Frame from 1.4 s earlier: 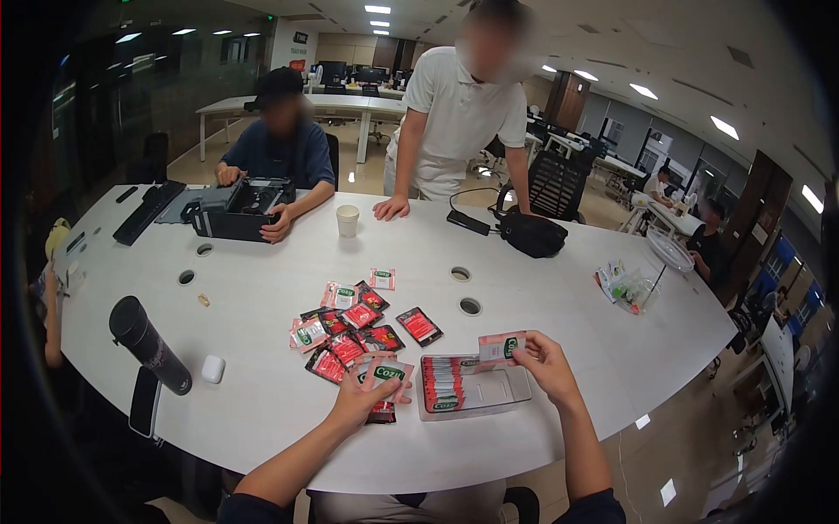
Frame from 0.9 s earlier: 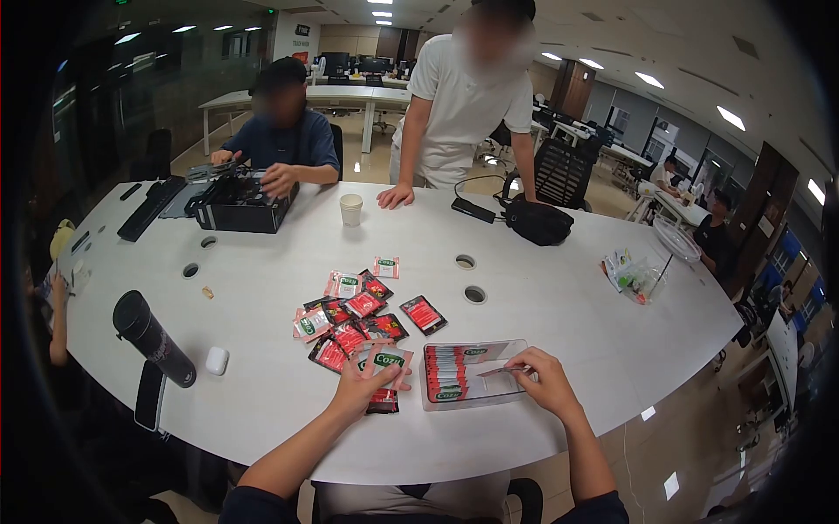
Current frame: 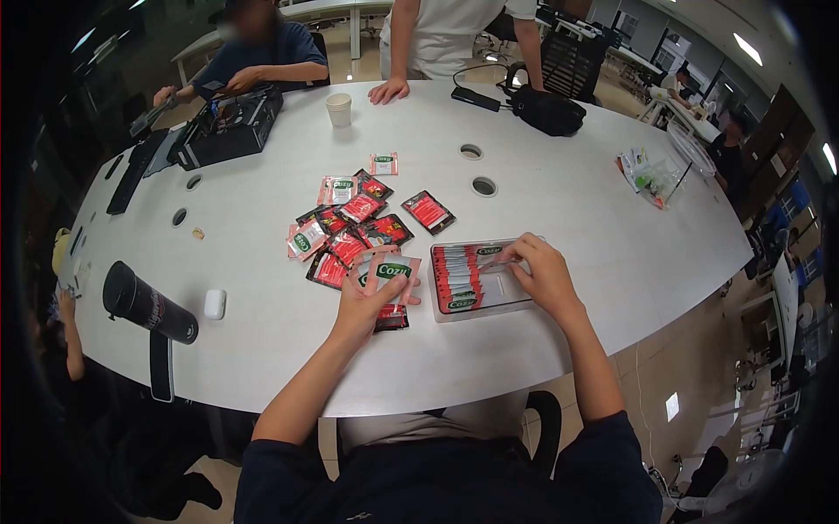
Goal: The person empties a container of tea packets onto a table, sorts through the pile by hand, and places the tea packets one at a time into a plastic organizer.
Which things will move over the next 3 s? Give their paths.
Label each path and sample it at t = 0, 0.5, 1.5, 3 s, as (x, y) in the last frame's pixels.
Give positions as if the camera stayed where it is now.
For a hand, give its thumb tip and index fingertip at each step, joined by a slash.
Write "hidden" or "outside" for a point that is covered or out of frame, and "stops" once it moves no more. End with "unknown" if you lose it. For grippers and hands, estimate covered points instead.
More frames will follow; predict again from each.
pink Cozy tea packet: (392, 275) (391, 273) (412, 291) (481, 272)
bunch of pink Cozy tea packets: (366, 272) (364, 272) (389, 287) (394, 288)
left hand: (405, 277)/(393, 248) (401, 275)/(389, 249) (419, 306)/(410, 263) (413, 291)/(408, 268)
right hand: (512, 267)/(509, 259) (495, 258)/(501, 243) (422, 293)/(425, 263) (476, 279)/(492, 260)

